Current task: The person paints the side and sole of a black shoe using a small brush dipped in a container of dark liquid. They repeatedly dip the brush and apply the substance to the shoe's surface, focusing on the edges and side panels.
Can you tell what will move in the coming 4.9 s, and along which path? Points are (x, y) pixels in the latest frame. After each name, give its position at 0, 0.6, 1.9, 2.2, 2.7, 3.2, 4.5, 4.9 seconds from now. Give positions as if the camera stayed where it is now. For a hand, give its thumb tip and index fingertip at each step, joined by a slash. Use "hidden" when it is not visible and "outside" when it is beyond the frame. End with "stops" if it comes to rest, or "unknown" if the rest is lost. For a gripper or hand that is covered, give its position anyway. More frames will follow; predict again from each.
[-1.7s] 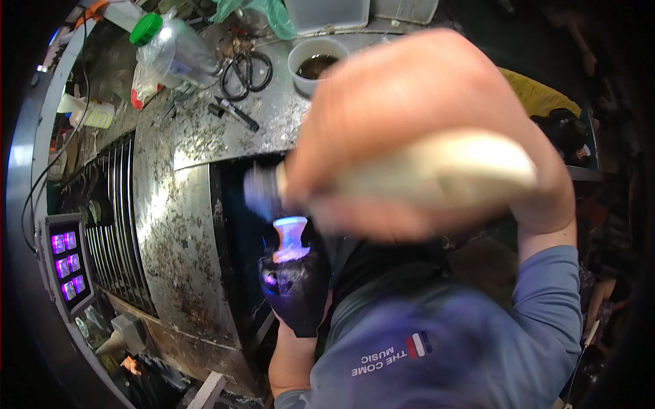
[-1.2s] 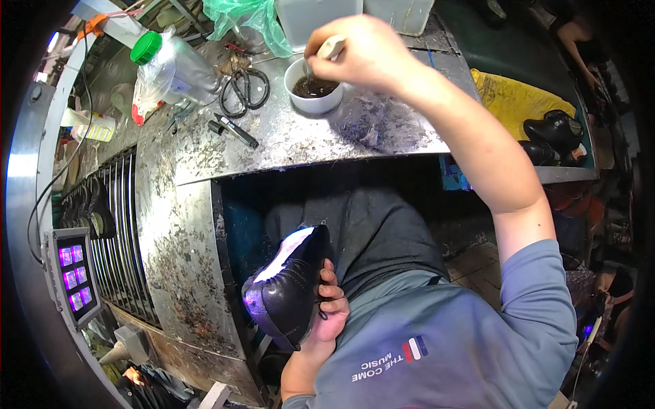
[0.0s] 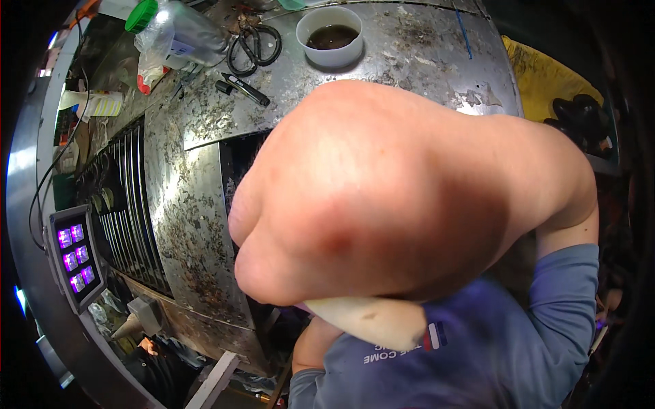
small brush with pale wooden handle: (358, 318) (368, 301) (378, 167) (370, 146) (378, 133) (370, 110) (540, 84) (605, 100)
black leather shoe: hidden hidden (265, 276) (222, 268) (132, 209) (130, 181) (123, 183) (123, 183)
black leather shoe: hidden hidden hidden hidden hidden hidden (549, 106) (560, 69)
left hand: (318, 250)/(338, 241) (323, 256)/(337, 257) (286, 271)/(304, 257) (192, 282)/(208, 250) (129, 205)/(115, 212) (122, 181)/(108, 187) outside outside
right hand: (316, 291)/(319, 266) (317, 292)/(337, 261) (349, 212)/(321, 192) (373, 181)/(349, 151) (393, 157)/(371, 127) (375, 132)/(361, 110) (543, 97)/(539, 85) (585, 73)/(600, 77)

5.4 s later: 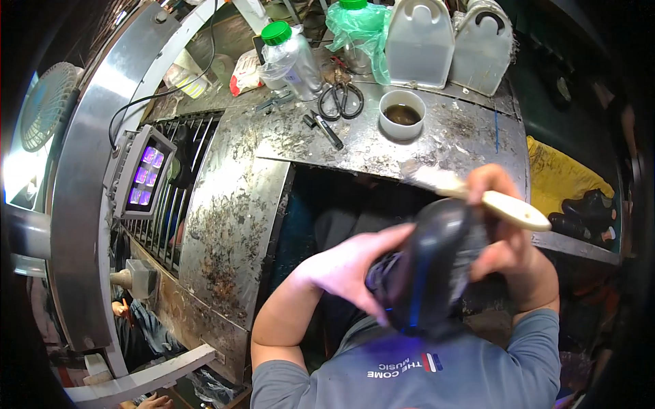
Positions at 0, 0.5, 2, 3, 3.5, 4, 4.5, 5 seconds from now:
small brush with pale wooden handle: (481, 198) (460, 110) (415, 216) (411, 239) (435, 262) (448, 273) (446, 267) (420, 247)
black leather shoe: (430, 268) (337, 285) (327, 286) (323, 287) (322, 279) (318, 278) (315, 269) (325, 264)
left hand: (388, 326)/(426, 234) (335, 326)/(351, 288) (311, 297)/(323, 289) (308, 293)/(321, 285) (298, 268)/(303, 255) (296, 271)/(290, 234) (316, 294)/(300, 247) (343, 318)/(327, 275)
right hand: (472, 283)/(470, 192) (440, 108)/(442, 102) (400, 230)/(392, 212) (391, 258)/(386, 252) (412, 276)/(407, 271) (419, 282)/(416, 273) (415, 266)/(408, 254) (388, 241)/(381, 227)

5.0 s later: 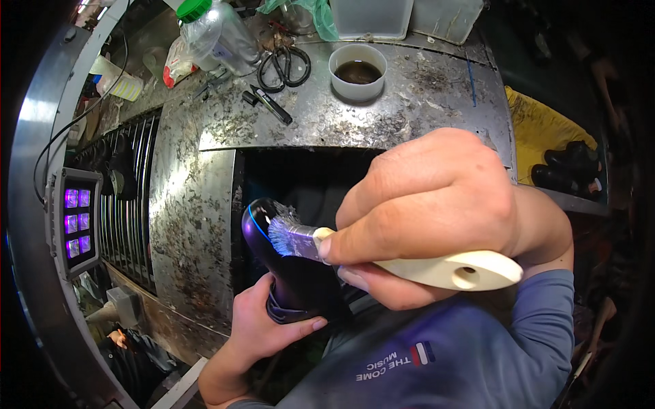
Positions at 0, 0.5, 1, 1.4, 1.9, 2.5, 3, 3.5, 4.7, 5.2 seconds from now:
small brush with pale wooden handle: (399, 265) (379, 258) (378, 266) (389, 44) (379, 54) (351, 228) (369, 273) (391, 288) (463, 288) (369, 60)
black leather shoe: (292, 264) (300, 269) (299, 274) (300, 274) (295, 271) (294, 268) (285, 268) (284, 273) (294, 270) (302, 266)
left hand: (324, 321)/(297, 275) (311, 312)/(306, 276) (284, 289)/(308, 256) (274, 286)/(287, 259) (270, 282)/(282, 253) (280, 278)/(296, 248) (276, 278)/(286, 258) (262, 270)/(275, 250) (266, 255)/(303, 236) (313, 261)/(344, 247)
right hand: (352, 259)/(338, 247) (347, 260)/(335, 251) (351, 280)/(352, 269) (371, 53)/(369, 45) (363, 58)/(365, 51) (323, 244)/(314, 232) (344, 279)/(338, 270) (366, 285)/(373, 274) (369, 255)/(366, 242) (365, 67)/(366, 60)

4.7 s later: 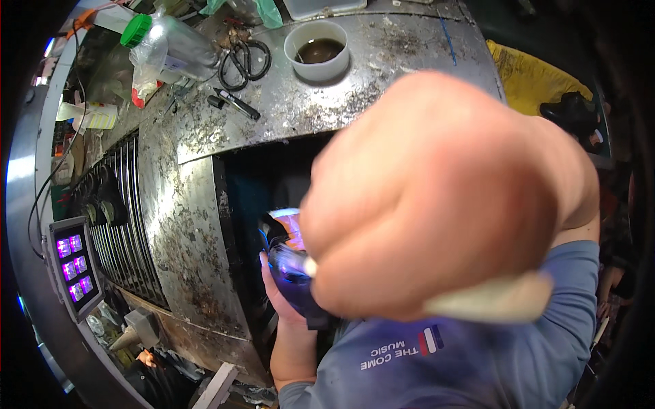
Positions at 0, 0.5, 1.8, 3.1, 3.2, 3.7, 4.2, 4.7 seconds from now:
small brush with pale wooden handle: (445, 302) (328, 35) (342, 303) (347, 187) (343, 167) (356, 153) (361, 125) (412, 119)
black leather shoe: (292, 266) (297, 264) (287, 318) (268, 284) (252, 287) (143, 248) (125, 199) (115, 188)
left hand: (261, 257)/(295, 229) (307, 256)/(337, 235) (316, 258)/(339, 244) (289, 265)/(320, 258) (247, 277)/(286, 263) (140, 251)/(131, 250) (121, 195)/(108, 203) (124, 202)/(113, 203)
right hand: (324, 272)/(318, 258) (324, 44)/(324, 36) (310, 287)/(314, 266) (331, 219)/(312, 207) (339, 198)/(318, 178) (359, 175)/(341, 154) (367, 144)/(354, 124) (394, 134)/(386, 106)

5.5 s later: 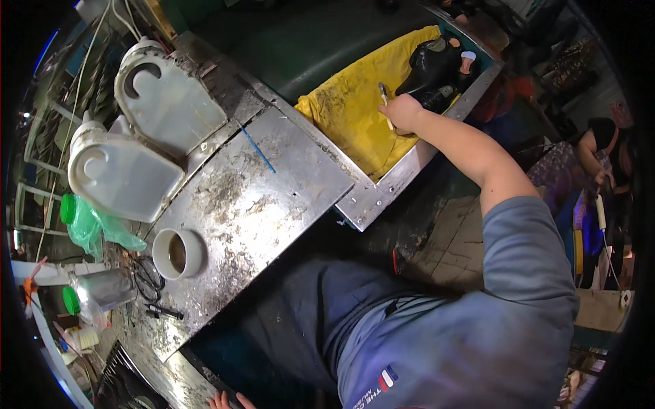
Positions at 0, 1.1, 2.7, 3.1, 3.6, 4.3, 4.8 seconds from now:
small brush with pale wooden handle: (387, 106) (444, 44) (174, 236) (171, 240) (181, 277) (233, 382) (244, 384)
black leather shoe with strap: (428, 61) (428, 55) (298, 384) outside outside stops
left hand: (239, 395)/(225, 394) (243, 392)/(233, 391) (327, 408)/(291, 385) outside/(270, 400) outside outside outside
right hand: (401, 124)/(387, 109) (430, 50)/(441, 34) (179, 246)/(177, 235) (169, 251)/(166, 238) (181, 298)/(173, 282) (234, 400)/(223, 395) (248, 404)/(242, 402)

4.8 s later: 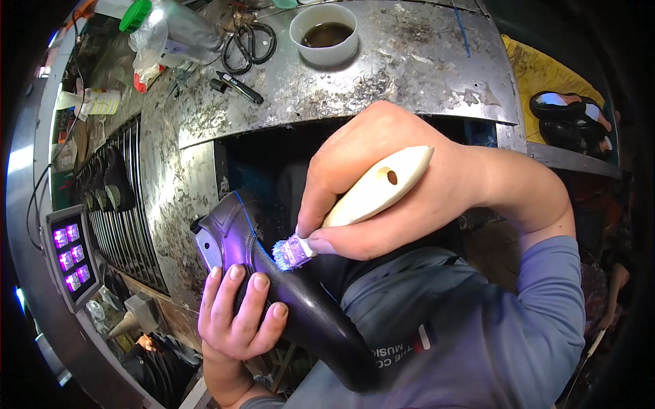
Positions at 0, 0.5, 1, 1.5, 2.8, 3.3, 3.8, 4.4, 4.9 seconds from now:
small brush with pale wooden handle: (353, 207) (383, 220) (403, 245) (420, 266) (350, 237) (342, 235) (349, 246) (340, 20) (345, 13)
black leather shoe with strap: (283, 289) (281, 285) (279, 280) (278, 273) (282, 261) (291, 266) (288, 268) (294, 261) (292, 258)
left hand: (272, 303)/(281, 301) (260, 289)/(265, 283) (246, 271)/(243, 256) (272, 276)/(228, 238) (312, 316)/(294, 264) (286, 300)/(301, 261) (271, 283)/(300, 243) (269, 272)/(284, 243) (265, 271)/(280, 241)
right hand: (326, 244)/(317, 235) (358, 258)/(349, 251) (371, 274)/(364, 272) (373, 282)/(369, 283) (294, 242)/(277, 240) (311, 248)/(301, 242) (325, 256)/(317, 254) (331, 26)/(333, 19) (326, 26)/(322, 12)

